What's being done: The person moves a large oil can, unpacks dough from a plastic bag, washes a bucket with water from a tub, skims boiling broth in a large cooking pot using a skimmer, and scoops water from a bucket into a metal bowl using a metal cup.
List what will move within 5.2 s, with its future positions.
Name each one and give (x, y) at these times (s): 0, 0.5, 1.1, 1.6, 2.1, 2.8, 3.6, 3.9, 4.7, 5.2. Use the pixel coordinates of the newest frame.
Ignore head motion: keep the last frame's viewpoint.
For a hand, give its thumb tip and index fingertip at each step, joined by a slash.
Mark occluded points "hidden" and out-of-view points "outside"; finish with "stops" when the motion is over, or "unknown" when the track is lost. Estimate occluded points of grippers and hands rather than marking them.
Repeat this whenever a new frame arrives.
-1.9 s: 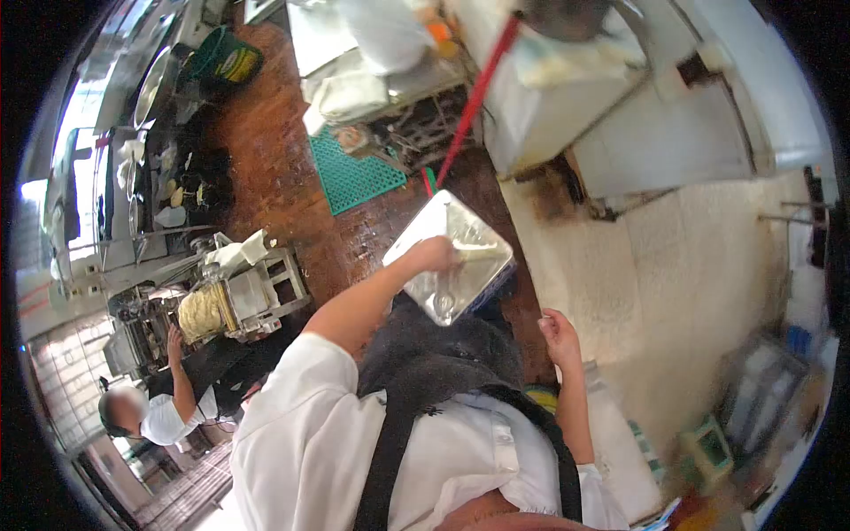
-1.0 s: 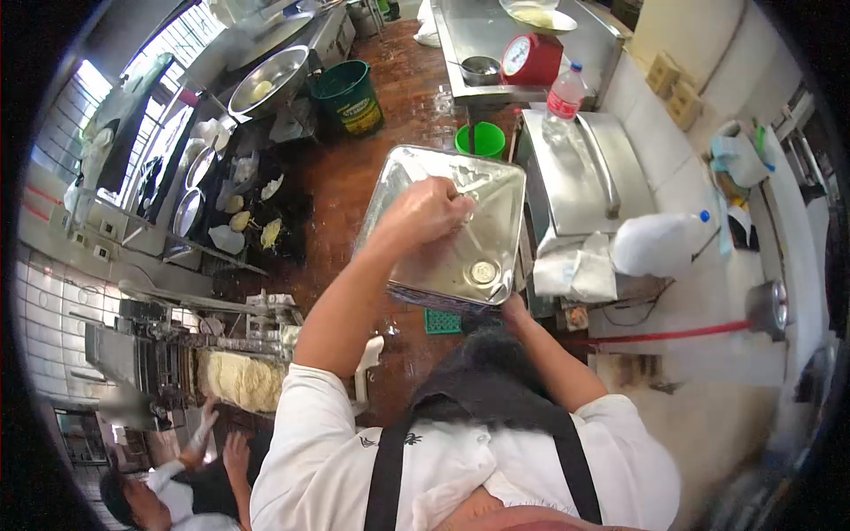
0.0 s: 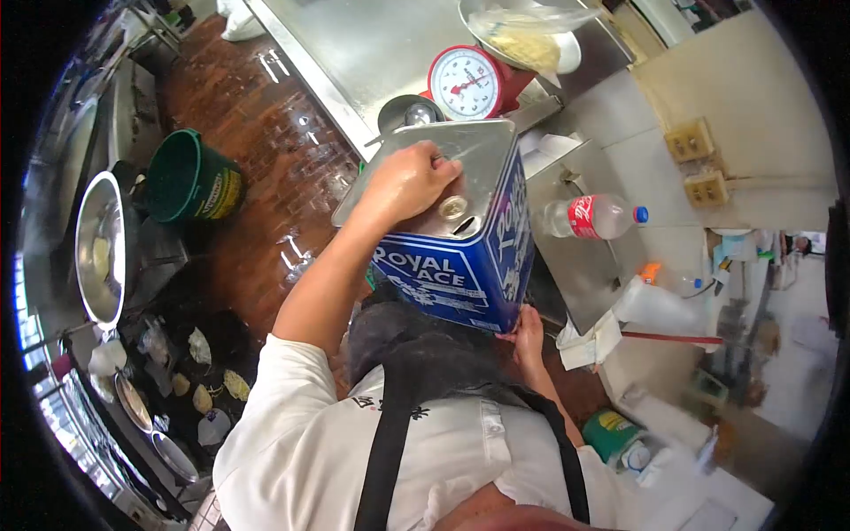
large blue oil can: (449, 236) (464, 230) (475, 216) (472, 210) (470, 203) (471, 199) (471, 201) (473, 202) (453, 203) (511, 188)
left hand: (457, 166)/(434, 169) (432, 117)/(419, 133) (423, 99)/(417, 119) (406, 93)/(406, 118) (398, 89)/(406, 112) (389, 86)/(401, 107) (394, 87)/(399, 112) (398, 89)/(401, 114) (468, 112)/(443, 116) (713, 79)/(658, 4)
right hand: (525, 306)/(513, 309) (547, 308)/(532, 312) (578, 289)/(565, 289) (580, 280)/(575, 283) (583, 273)/(580, 276) (585, 268)/(589, 269) (584, 276)/(584, 275) (582, 279)/(583, 278) (499, 293)/(488, 292) (536, 358)/(517, 320)

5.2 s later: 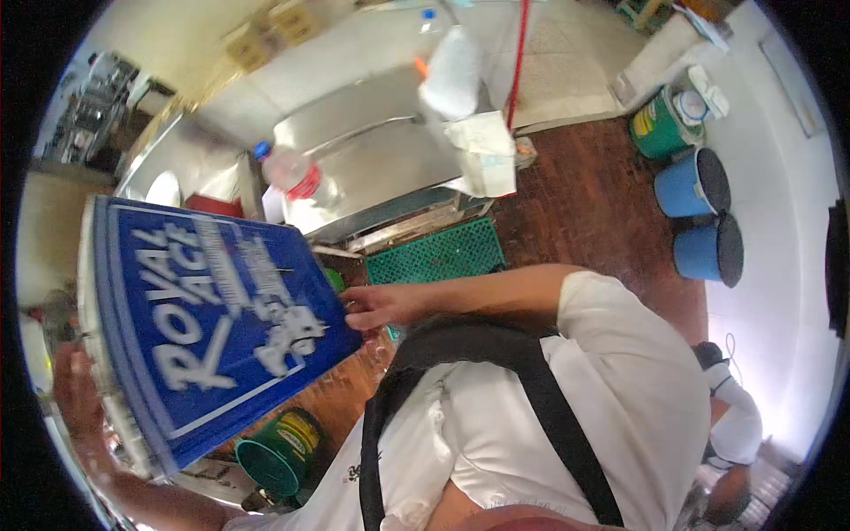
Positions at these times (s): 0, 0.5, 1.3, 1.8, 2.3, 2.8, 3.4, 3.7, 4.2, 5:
large blue oil can: (212, 325) (606, 92) (616, 130) (550, 84) (530, 76) stops
clear bottle with red label: (296, 175) hidden hidden hidden hidden (301, 168) (413, 73) (461, 61) (450, 57) (450, 57)
filled white plastic bag: (452, 76) (452, 76) (452, 76) (452, 76) (452, 76) (452, 76) (498, 61) (547, 58) (521, 77) (495, 83)
white cloth: (483, 154) (483, 154) (483, 154) (483, 154) (483, 154) (483, 154) (483, 154) (483, 154) (498, 141) (557, 39)
left hand: (95, 368)/(88, 351) (727, 47)/(674, 7) (613, 125)/(605, 129) (552, 86)/(545, 86) (597, 127)/(588, 126) (286, 144)/(239, 185) (389, 40)/(389, 40) (476, 29)/(460, 32) (503, 155)/(481, 150) (575, 93)/(541, 64)
right hand: (347, 322)/(335, 310) (611, 194)/(585, 177) (680, 238)/(674, 242) (679, 215)/(676, 218) (659, 136)/(654, 133) (549, 75)/(539, 59) (518, 32)/(521, 24) (568, 24)/(572, 17) (541, 42)/(542, 31) (572, 67)/(545, 56)

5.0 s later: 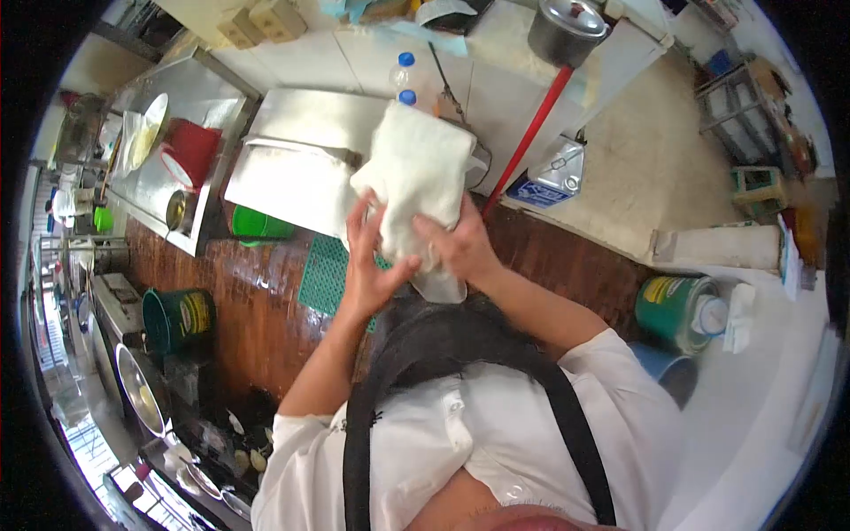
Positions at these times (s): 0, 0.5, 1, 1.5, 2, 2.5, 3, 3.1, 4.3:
white cloth: (414, 179) (372, 229) (384, 227) (330, 255) hidden hidden hidden hidden hidden
left hand: (415, 257)/(382, 200) (394, 251)/(370, 230) (387, 235)/(386, 238) (312, 306)/(316, 303) (201, 334)/(205, 327) (160, 343)/(164, 341) (137, 363)/(140, 362) (112, 374)/(115, 373) (68, 392)/(68, 405)
right hand: (413, 226)/(425, 186) (414, 245)/(392, 218) (404, 251)/(385, 230) (335, 278)/(326, 262) (207, 326)/(203, 315) (143, 284)/(142, 280) (109, 321)/(109, 322) (102, 323)/(102, 324) (68, 384)/(69, 382)

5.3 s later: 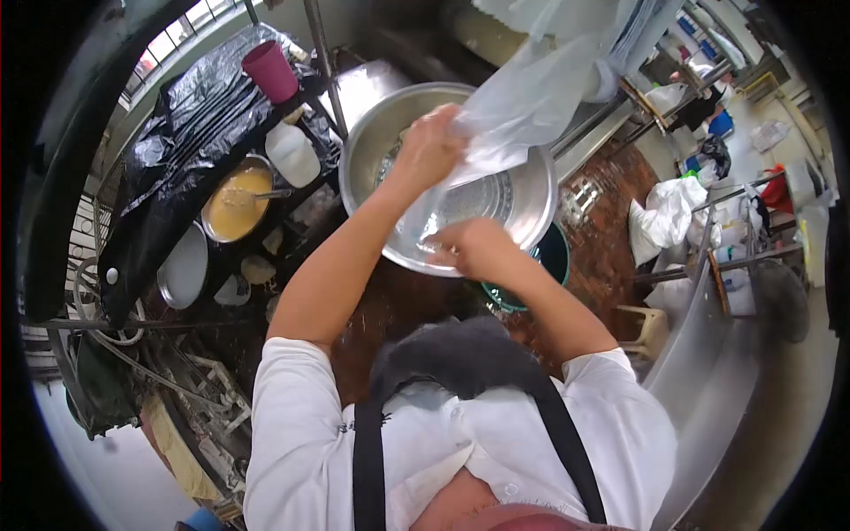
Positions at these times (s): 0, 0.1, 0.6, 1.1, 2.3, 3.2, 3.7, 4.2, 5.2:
clear plastic bag: (518, 106) (484, 136) (330, 214) (347, 220) (358, 188) (241, 204) (191, 135) (207, 129) (207, 129)
piece of pale dough: (433, 136) (433, 136) (433, 136) (433, 136) (424, 134) (205, 158) (163, 123) (191, 114) hidden
left hand: (466, 137)/(455, 111) (427, 157)/(423, 136) (372, 224)/(364, 229) (294, 198)/(306, 199) (316, 196)/(314, 197) (156, 250)/(175, 225) (169, 207)/(174, 195) (273, 239)/(266, 211) (307, 246)/(316, 219)
right hand: (439, 253)/(441, 239) (476, 184)/(488, 167) (364, 239)/(366, 214) (401, 194)/(410, 199) (435, 141)/(437, 147) (243, 151)/(241, 155) (201, 194)/(200, 183) (334, 223)/(332, 217) (400, 253)/(396, 240)

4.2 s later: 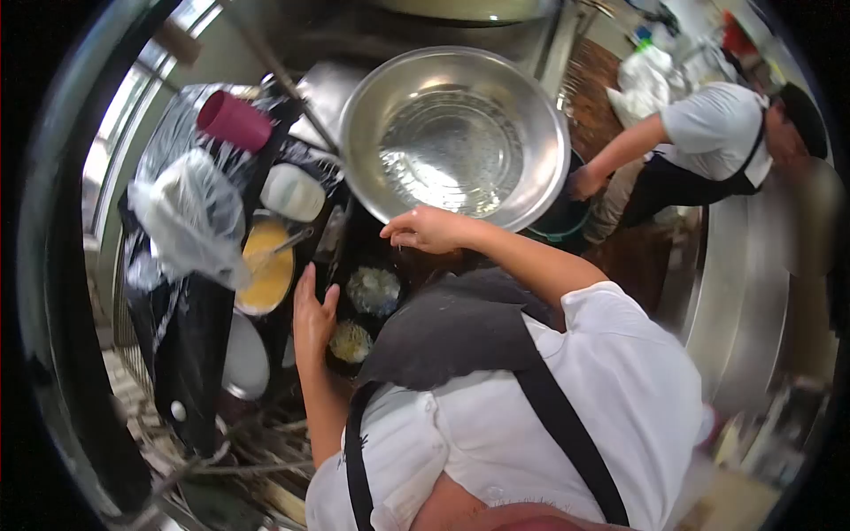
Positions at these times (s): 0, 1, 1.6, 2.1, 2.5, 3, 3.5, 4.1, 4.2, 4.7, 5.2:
bright green bucket: hidden hidden (611, 366) (611, 366) (609, 359) (595, 374) (593, 356) (625, 265) (624, 230) (573, 178) (547, 189)
left hand: (336, 289)/(311, 264) (380, 278)/(373, 246) (514, 264)/(513, 237) (621, 228)/(615, 213) (515, 151)/(511, 147) (505, 132)/(502, 135) (512, 138)/(505, 141) (622, 197)/(617, 186) (645, 228)/(647, 210) (597, 181)/(592, 179) (533, 181)/(528, 184)
right hand: (396, 241)/(387, 236) (483, 241)/(469, 229) (604, 268)/(595, 256) (654, 277)/(649, 272) (609, 343)/(611, 344) (596, 351)/(601, 356) (602, 337)/(602, 341) (658, 270)/(656, 265) (664, 240)/(660, 236) (617, 149)/(626, 140) (578, 162)/(581, 157)

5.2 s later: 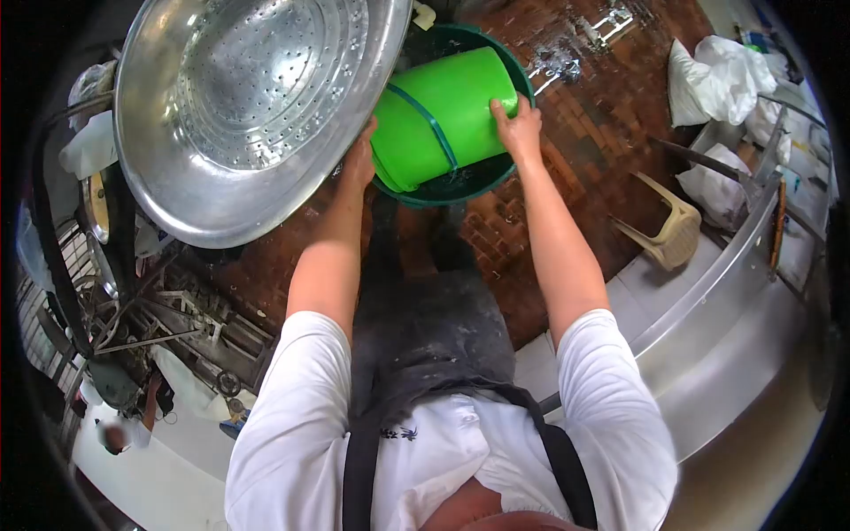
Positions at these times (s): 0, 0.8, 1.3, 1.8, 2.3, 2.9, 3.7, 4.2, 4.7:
bright green bucket: (441, 119) (436, 118) (438, 119) (516, 179) (512, 318) (554, 303) (568, 173) (448, 113) (472, 146)
left hand: (372, 115)/(377, 113) (387, 106)/(387, 111) (452, 122)/(432, 113) (573, 328)/(561, 315) (562, 354)/(563, 347) (572, 286)/(569, 289) (467, 183)/(479, 165) (379, 145)/(376, 154) (395, 154)/(385, 163)
right hand: (494, 103)/(516, 96) (495, 93)/(510, 85) (528, 128)/(522, 136) (518, 287)/(504, 270) (486, 365)/(480, 354) (557, 358)/(565, 369) (626, 304)/(650, 305) (461, 96)/(482, 73) (457, 89)/(456, 63)

